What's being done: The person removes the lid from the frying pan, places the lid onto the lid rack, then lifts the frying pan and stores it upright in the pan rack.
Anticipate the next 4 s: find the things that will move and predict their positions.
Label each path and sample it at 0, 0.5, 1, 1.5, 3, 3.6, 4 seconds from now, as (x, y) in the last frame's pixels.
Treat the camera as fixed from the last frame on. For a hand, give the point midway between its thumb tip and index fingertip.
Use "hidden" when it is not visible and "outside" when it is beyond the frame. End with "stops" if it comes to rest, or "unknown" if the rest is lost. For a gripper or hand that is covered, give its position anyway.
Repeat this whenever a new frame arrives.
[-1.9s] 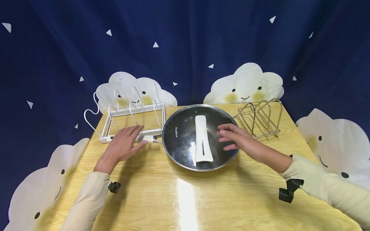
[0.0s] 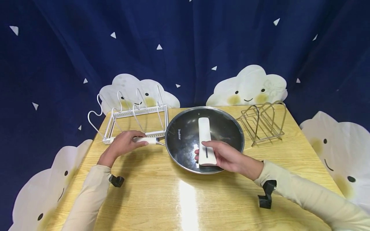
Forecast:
glass lid with white handle: (205, 140) (205, 140) (205, 140) (204, 140) (214, 133) (233, 118) (244, 111)
left hand: (149, 141) (149, 141) (149, 141) (149, 141) (150, 135) (164, 130) (177, 125)
right hand: (203, 143) (200, 147) (201, 147) (200, 147) (212, 143) (229, 135) (240, 129)

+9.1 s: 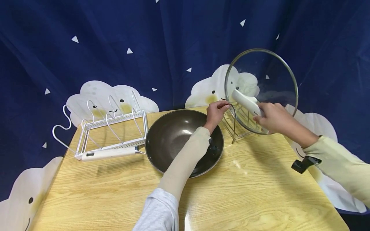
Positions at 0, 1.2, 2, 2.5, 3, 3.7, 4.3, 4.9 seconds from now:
glass lid with white handle: (261, 91) (254, 93) (251, 94) (248, 95) (248, 95) (243, 98) stops
left hand: (230, 104) (230, 104) (230, 104) (229, 105) (230, 104) (227, 107) (220, 109) (192, 108)
right hand: (256, 116) (252, 115) (248, 117) (246, 118) (246, 116) (241, 118) stops

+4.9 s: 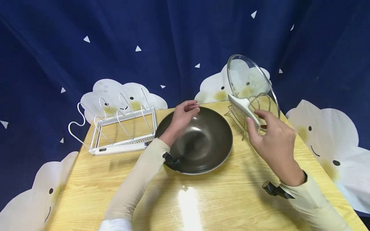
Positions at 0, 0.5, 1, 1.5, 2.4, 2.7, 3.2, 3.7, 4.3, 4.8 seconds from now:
left hand: (200, 106) (171, 118) (143, 134) (136, 141) (133, 146) (133, 147) (133, 148) (133, 149) (132, 154) (134, 160)
right hand: (254, 115) (222, 132) (219, 130) (225, 124) (229, 126) (230, 128) (230, 130) (230, 130) (227, 124) (225, 120)

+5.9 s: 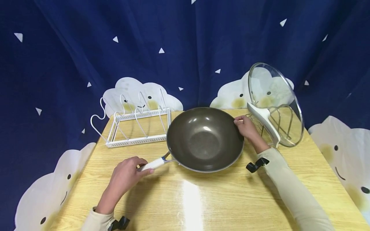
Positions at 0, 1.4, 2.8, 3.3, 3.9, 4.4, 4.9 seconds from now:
dark frying pan with white handle: (205, 140) (204, 140) (204, 137) (204, 135) (205, 134) (205, 131) (204, 130)
left hand: (152, 169) (160, 184) (171, 188) (177, 188) (186, 188) (195, 188) (201, 186)
right hand: (236, 120) (229, 115) (224, 111) (222, 109) (221, 106) (218, 104) (218, 103)

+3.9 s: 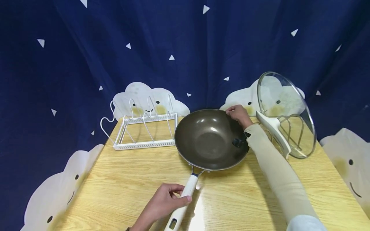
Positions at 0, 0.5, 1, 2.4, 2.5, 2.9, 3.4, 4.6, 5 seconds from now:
left hand: (191, 195) (200, 195) (207, 194) (210, 195) (210, 195) (211, 199) (215, 213) (215, 214) (215, 211)
right hand: (228, 112) (226, 110) (226, 109) (215, 107) (211, 111) (203, 135) (219, 173) (201, 175) (203, 175)

